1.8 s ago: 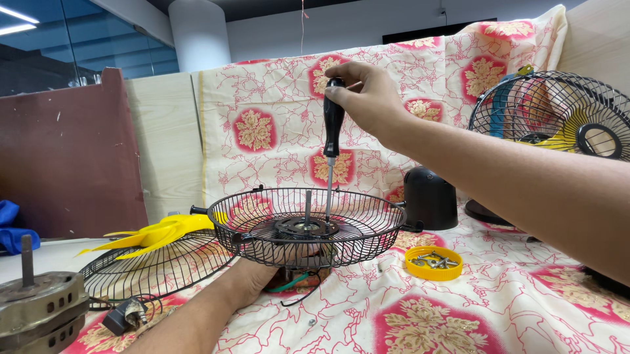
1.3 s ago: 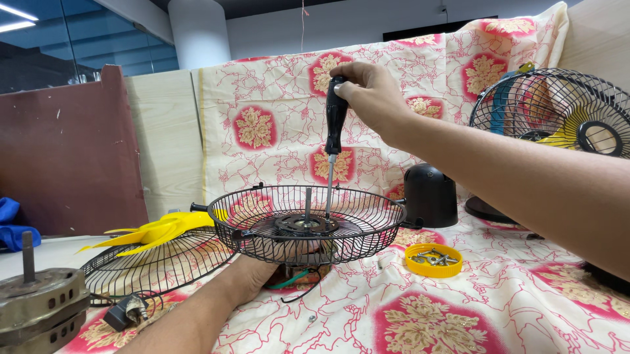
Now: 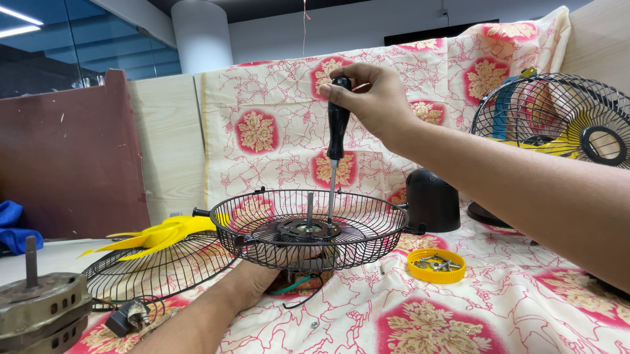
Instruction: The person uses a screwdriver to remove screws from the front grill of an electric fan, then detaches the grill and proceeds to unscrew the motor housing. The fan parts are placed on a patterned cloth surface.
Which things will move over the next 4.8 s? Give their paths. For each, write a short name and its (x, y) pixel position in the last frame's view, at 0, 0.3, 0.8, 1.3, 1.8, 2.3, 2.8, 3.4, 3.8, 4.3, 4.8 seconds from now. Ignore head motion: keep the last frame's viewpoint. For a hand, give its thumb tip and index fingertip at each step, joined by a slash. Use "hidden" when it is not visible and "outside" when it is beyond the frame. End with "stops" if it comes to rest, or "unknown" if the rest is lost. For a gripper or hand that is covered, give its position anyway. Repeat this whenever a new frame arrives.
left hand: (314, 252)/(319, 241) (319, 251)/(323, 234) (320, 243)/(324, 214) (322, 243)/(325, 215) (321, 246)/(323, 218) (321, 249)/(324, 221) (315, 249)/(319, 233) (321, 244)/(322, 218) (320, 245)/(321, 212) (324, 246)/(325, 214) (323, 247)/(325, 216)
right hand: (328, 93)/(333, 84) (330, 87)/(330, 85) (328, 101)/(335, 83) (336, 90)/(330, 75) (329, 101)/(336, 86) (337, 91)/(336, 72) (335, 91)/(337, 83) (341, 88)/(341, 77) (339, 89)/(340, 78) (347, 83)/(338, 78) (348, 87)/(343, 80)

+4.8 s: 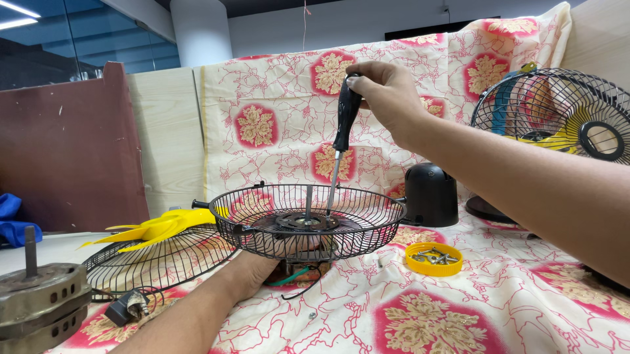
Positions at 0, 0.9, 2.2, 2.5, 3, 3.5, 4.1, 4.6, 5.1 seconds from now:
black-handled screwdriver: (342, 142) (339, 141) (342, 140) (346, 140) (394, 118) (423, 218) stops
left hand: (324, 241)/(325, 210) (323, 242)/(324, 209) (311, 244)/(315, 238) (313, 245)/(317, 240) (317, 244)/(321, 221) (322, 243)/(326, 217) unknown
right hand: (350, 80)/(345, 72) (335, 89)/(342, 72) (331, 95)/(344, 74) (350, 91)/(348, 67) (352, 52)/(347, 52) (331, 216)/(344, 215) (328, 219)/(345, 217) (332, 218)/(343, 218) (331, 221)/(340, 219)

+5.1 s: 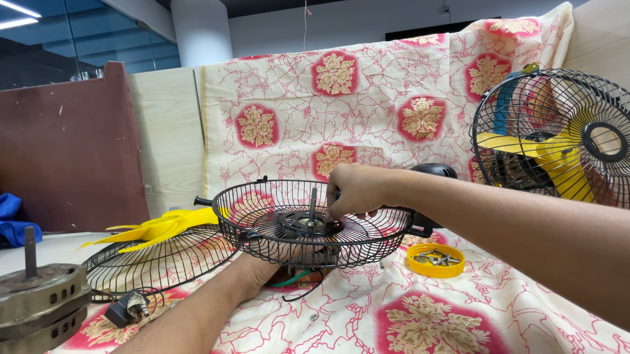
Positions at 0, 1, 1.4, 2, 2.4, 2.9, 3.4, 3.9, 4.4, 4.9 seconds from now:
right hand: (332, 220)/(341, 218) (331, 218)/(333, 216) (330, 221)/(338, 218) (329, 218)/(339, 215) (331, 220)/(339, 217) (329, 213)/(346, 211) (327, 218)/(346, 213) (332, 219)/(334, 215) (329, 220)/(335, 214) (329, 221)/(323, 217)

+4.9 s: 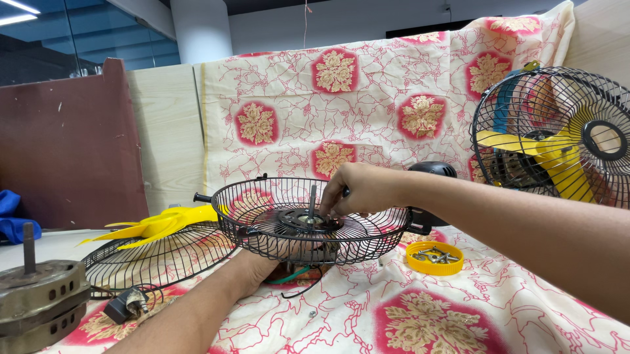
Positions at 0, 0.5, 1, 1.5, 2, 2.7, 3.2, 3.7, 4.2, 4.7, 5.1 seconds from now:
right hand: (329, 219)/(323, 214) (332, 217)/(326, 213) (333, 215)/(326, 210) (336, 215)/(328, 212) (334, 212)/(328, 210) (332, 212)/(334, 207) (331, 213)/(334, 209) (332, 213)/(335, 211) (327, 208)/(335, 207) (330, 208)/(337, 209) (335, 208)/(328, 206)

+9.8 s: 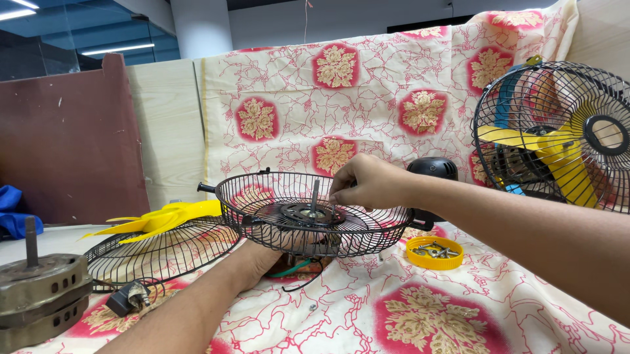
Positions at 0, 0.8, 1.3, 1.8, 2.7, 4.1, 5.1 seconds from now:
black-handled screwdriver: (427, 215) (429, 213) (481, 182) (483, 206) (406, 109) (378, 134) (378, 139)
black wire fan grill with attached motor: (312, 214) (312, 215) (309, 216) (310, 215) (321, 218) (329, 219) (330, 219)
small metal screw: (334, 205) (338, 201) (409, 183) hidden hidden hidden hidden
left hand: (325, 236)/(326, 213) (322, 236)/(324, 213) (314, 238)/(318, 231) (325, 233)/(326, 208) (340, 252)/(331, 211) (337, 256)/(325, 221) (337, 257)/(325, 225)
right hand: (333, 201)/(336, 200) (344, 199)/(340, 199) (409, 175)/(416, 179) (425, 218)/(436, 223) outside/(462, 20) (382, 84)/(404, 104) (388, 72)/(422, 87)

